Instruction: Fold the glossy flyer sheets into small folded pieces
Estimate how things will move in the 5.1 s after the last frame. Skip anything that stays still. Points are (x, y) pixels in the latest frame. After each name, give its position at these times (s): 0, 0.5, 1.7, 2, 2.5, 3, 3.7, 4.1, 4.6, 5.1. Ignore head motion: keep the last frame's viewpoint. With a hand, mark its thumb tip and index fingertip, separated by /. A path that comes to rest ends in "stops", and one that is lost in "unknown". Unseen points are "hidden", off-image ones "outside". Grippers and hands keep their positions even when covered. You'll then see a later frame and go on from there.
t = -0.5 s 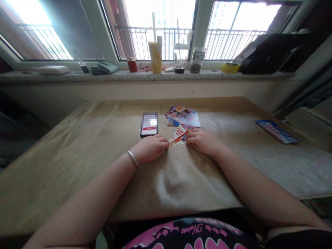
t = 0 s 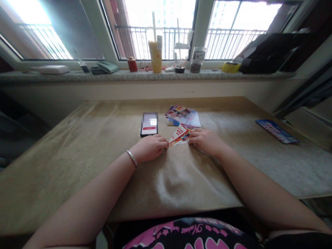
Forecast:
glossy folded flyer sheet: (182, 136) (182, 135) (183, 135) (182, 136) (177, 139) (176, 141) (177, 140) (178, 145) (178, 147) (177, 148)
left hand: (161, 148)/(167, 150) (160, 148)/(166, 151) (159, 149)/(164, 153) (159, 148)/(163, 153) (164, 150)/(168, 152) (167, 150)/(173, 145) (167, 153)/(174, 146) (169, 157)/(175, 147) (171, 154)/(176, 149) (170, 153)/(174, 138)
right hand: (191, 142)/(188, 145) (196, 141)/(193, 144) (202, 137)/(199, 141) (195, 135)/(194, 131) (187, 140)/(186, 137) (187, 141)/(184, 136) (191, 133)/(190, 140) (190, 143)/(187, 141) (184, 148)/(178, 140) (183, 155)/(177, 140)

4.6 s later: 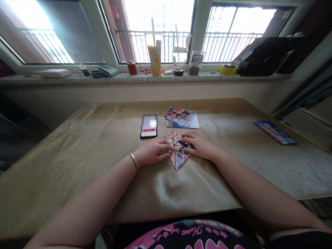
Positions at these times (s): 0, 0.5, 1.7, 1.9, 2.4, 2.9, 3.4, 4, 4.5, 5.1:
glossy folded flyer sheet: (177, 149) (177, 150) (176, 148) (175, 148) (173, 146) (173, 144) (172, 140) stops
left hand: (170, 156)/(175, 151) (170, 154)/(173, 140) (168, 153)/(172, 150) (167, 153)/(168, 150) (160, 152)/(167, 148) (161, 151)/(164, 148) (159, 146)/(159, 146) (157, 145)/(153, 146) (151, 146)/(153, 146) (157, 147)/(160, 146)
right hand: (183, 150)/(178, 142) (183, 156)/(176, 142) (183, 153)/(178, 142) (183, 151)/(177, 145) (188, 152)/(176, 145) (185, 150)/(180, 147) (186, 142)/(185, 145) (184, 144)/(187, 142) (192, 143)/(188, 142) (189, 148)/(186, 149)

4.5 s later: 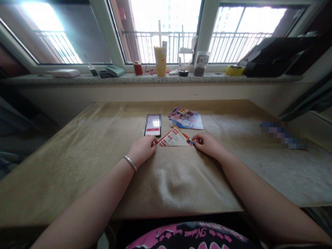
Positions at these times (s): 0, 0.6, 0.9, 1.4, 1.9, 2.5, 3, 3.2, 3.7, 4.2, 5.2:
left hand: (155, 145)/(156, 145) (160, 146)/(164, 145) (162, 149)/(166, 149) (165, 157)/(171, 152) (168, 161)/(174, 151) (168, 160)/(173, 154) (172, 156)/(171, 156) (171, 150)/(170, 156) (168, 149)/(165, 152) (167, 147)/(164, 148) (166, 149)/(167, 149)
right hand: (195, 143)/(192, 142) (192, 148)/(189, 149) (191, 153)/(185, 152) (187, 154)/(183, 155) (187, 155)/(179, 154) (183, 153)/(180, 154) (183, 156)/(178, 155) (183, 155)/(180, 156) (185, 151)/(182, 150) (183, 151)/(179, 150) (183, 149)/(179, 147)

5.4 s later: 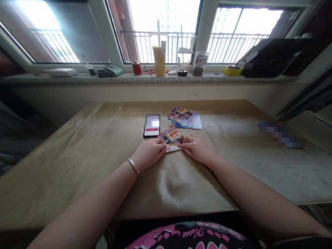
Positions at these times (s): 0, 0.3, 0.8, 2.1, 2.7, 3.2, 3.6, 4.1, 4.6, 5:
left hand: (166, 149)/(166, 150) (166, 149)/(166, 149) (167, 150)/(173, 151) (171, 154)/(176, 149) (173, 159)/(178, 149) (171, 161)/(179, 152) (172, 159)/(177, 153) stops
right hand: (182, 148)/(177, 147) (182, 148)/(177, 147) (182, 148)/(178, 147) (185, 148)/(184, 149) (184, 149)/(178, 150) (183, 151)/(179, 152) (183, 152)/(180, 152) (186, 150)/(186, 151) (193, 148)/(190, 150) (197, 146)/(195, 149)

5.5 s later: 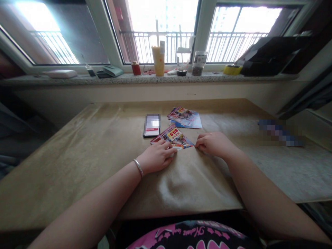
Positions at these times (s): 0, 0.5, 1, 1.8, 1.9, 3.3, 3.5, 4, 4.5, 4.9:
left hand: (172, 159)/(177, 153) (173, 158)/(177, 152) (172, 158)/(177, 153) (165, 155)/(170, 156) (165, 155)/(169, 157) (154, 154)/(161, 158) (158, 154)/(165, 158) (166, 154)/(176, 151) (164, 153)/(174, 152) (162, 150)/(169, 154)
right hand: (201, 145)/(197, 148) (188, 148)/(182, 149) (184, 150)/(180, 152) (184, 150)/(180, 152) (184, 150)/(180, 152) (185, 151)/(181, 152) (188, 150)/(185, 152) (184, 151)/(178, 151) (185, 150)/(180, 152) (192, 147)/(188, 152)

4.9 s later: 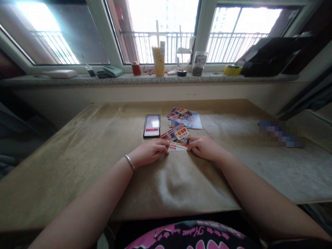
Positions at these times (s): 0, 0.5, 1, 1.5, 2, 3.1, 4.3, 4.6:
glossy folded flyer sheet: (177, 138) (178, 140) (183, 142) (184, 143) (188, 144) (183, 142) (178, 145) (177, 144)
left hand: (162, 151)/(169, 155) (156, 150)/(166, 153) (169, 159)/(176, 151) (167, 154)/(171, 150) (169, 154)/(174, 143) (168, 156)/(174, 144) (170, 159)/(176, 152) (169, 160)/(176, 151)
right hand: (192, 148)/(188, 153) (202, 145)/(199, 151) (195, 138)/(191, 132) (195, 140)/(189, 132) (199, 138)/(192, 135) (197, 139)/(189, 136) (189, 148)/(187, 149) (190, 149)/(185, 147)

